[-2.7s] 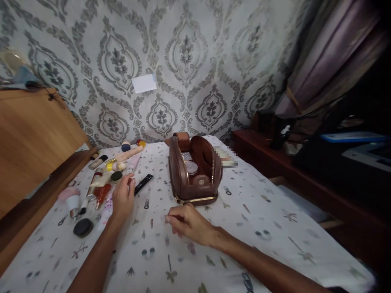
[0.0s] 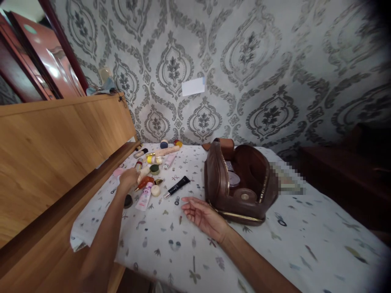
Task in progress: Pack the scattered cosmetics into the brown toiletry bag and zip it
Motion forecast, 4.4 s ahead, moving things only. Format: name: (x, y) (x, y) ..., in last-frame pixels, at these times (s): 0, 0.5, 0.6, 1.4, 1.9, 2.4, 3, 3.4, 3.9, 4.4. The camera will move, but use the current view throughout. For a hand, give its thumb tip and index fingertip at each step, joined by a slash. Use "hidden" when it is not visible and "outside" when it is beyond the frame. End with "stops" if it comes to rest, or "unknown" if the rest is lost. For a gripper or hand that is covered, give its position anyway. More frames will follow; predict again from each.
black cosmetic tube: (177, 186) (177, 186) (180, 185) (205, 146) (246, 159) hidden hidden hidden hidden hidden
left hand: (139, 171)/(136, 175) (162, 179)/(159, 182) (171, 188)/(167, 190) (194, 153)/(188, 151) (241, 154)/(235, 155) (255, 164)/(248, 162) (253, 167)/(247, 166) (254, 162)/(248, 162) (256, 161)/(251, 161) (250, 161)/(250, 162)

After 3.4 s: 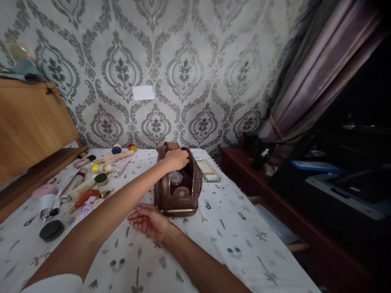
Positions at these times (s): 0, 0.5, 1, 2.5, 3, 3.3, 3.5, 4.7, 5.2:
white tube with black cap: (57, 203) (57, 203) (57, 203) (57, 203) (57, 203) (57, 203) (57, 203) hidden (123, 210)
right hand: (135, 208)/(133, 210) (135, 210)/(132, 209) (135, 208)/(132, 210) (130, 210)/(127, 210) (130, 208)/(127, 208) (129, 208)/(127, 208) (129, 209)/(127, 208) (129, 210)/(127, 209) (127, 212)/(126, 206)

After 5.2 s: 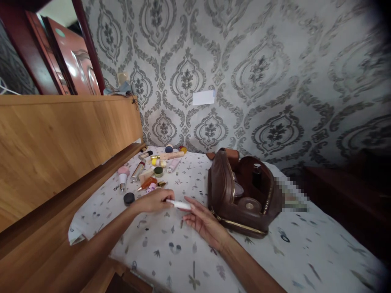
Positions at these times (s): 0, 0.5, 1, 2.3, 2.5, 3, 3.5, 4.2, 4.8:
white tube with black cap: (180, 204) (180, 214) (181, 214) (178, 212) (178, 213) (179, 202) stops
slim beige tube with silver cap: hidden hidden hidden (241, 165) (251, 168) (214, 176) (192, 189) (191, 194) (191, 192)
left hand: (172, 203)/(172, 204) (170, 158)/(168, 156) (174, 153)/(171, 152) (230, 154)/(225, 151) (240, 159)/(235, 154) (199, 161)/(198, 158) (185, 171)/(186, 169) (186, 175)/(188, 173) (183, 173)/(184, 170)
right hand: (190, 206)/(184, 201) (191, 204)/(187, 206) (194, 201)/(189, 204) (195, 205)/(189, 205) (196, 205)/(190, 205) (197, 203)/(189, 196) (200, 198)/(191, 201) (196, 203)/(193, 206) (198, 199)/(195, 204)

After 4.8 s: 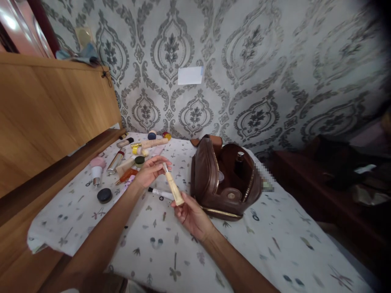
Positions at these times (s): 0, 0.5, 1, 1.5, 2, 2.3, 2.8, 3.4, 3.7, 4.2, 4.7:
slim beige tube with silver cap: (173, 186) (173, 185) (172, 185) (170, 182) (176, 170) (222, 158) (253, 162) (243, 168) (241, 171) (242, 172) hidden
left hand: (164, 165)/(166, 161) (163, 164)/(165, 161) (168, 167)/(167, 165) (166, 165)/(166, 162) (169, 154)/(167, 150) (207, 141)/(202, 137) (244, 153)/(248, 152) (239, 166)/(244, 169) (236, 167)/(242, 170) (240, 167)/(245, 165) (240, 169)/(247, 162)

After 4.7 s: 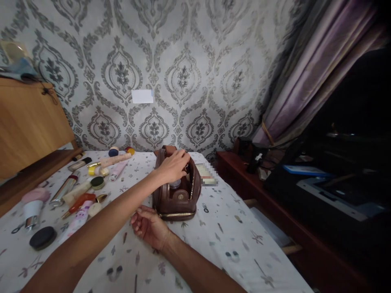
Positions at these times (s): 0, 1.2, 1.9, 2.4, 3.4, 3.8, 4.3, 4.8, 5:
white tube with black cap: (124, 212) (124, 212) (121, 212) (118, 203) (118, 208) stops
left hand: (185, 171)/(188, 165) (180, 163)/(185, 157) (112, 215)/(114, 210) (106, 204)/(105, 207) (105, 202)/(107, 204) (104, 203)/(107, 203) (103, 200)/(106, 201) (102, 201)/(105, 199) (102, 200)/(104, 198)
right hand: (136, 211)/(136, 214) (135, 210)/(131, 211) (132, 212)/(132, 203) (131, 211)/(134, 205) (129, 214)/(130, 212) (129, 212)/(128, 209) (126, 219)/(129, 210) (127, 216)/(129, 210) (127, 214)/(130, 210)

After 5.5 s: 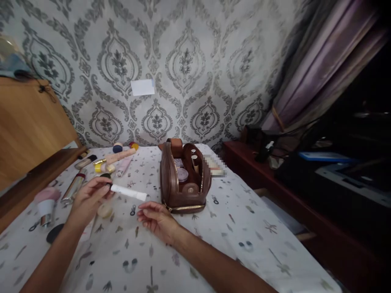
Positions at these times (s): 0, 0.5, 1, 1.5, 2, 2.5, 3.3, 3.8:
white tube with black cap: (128, 192) (183, 166) (191, 162) (196, 164) hidden hidden hidden hidden
left hand: (112, 186)/(111, 181) (173, 158)/(177, 156) (184, 152)/(193, 152) (193, 158)/(201, 161) (193, 167)/(200, 171) (192, 165)/(200, 165) (188, 168)/(198, 168) (187, 168)/(194, 168)

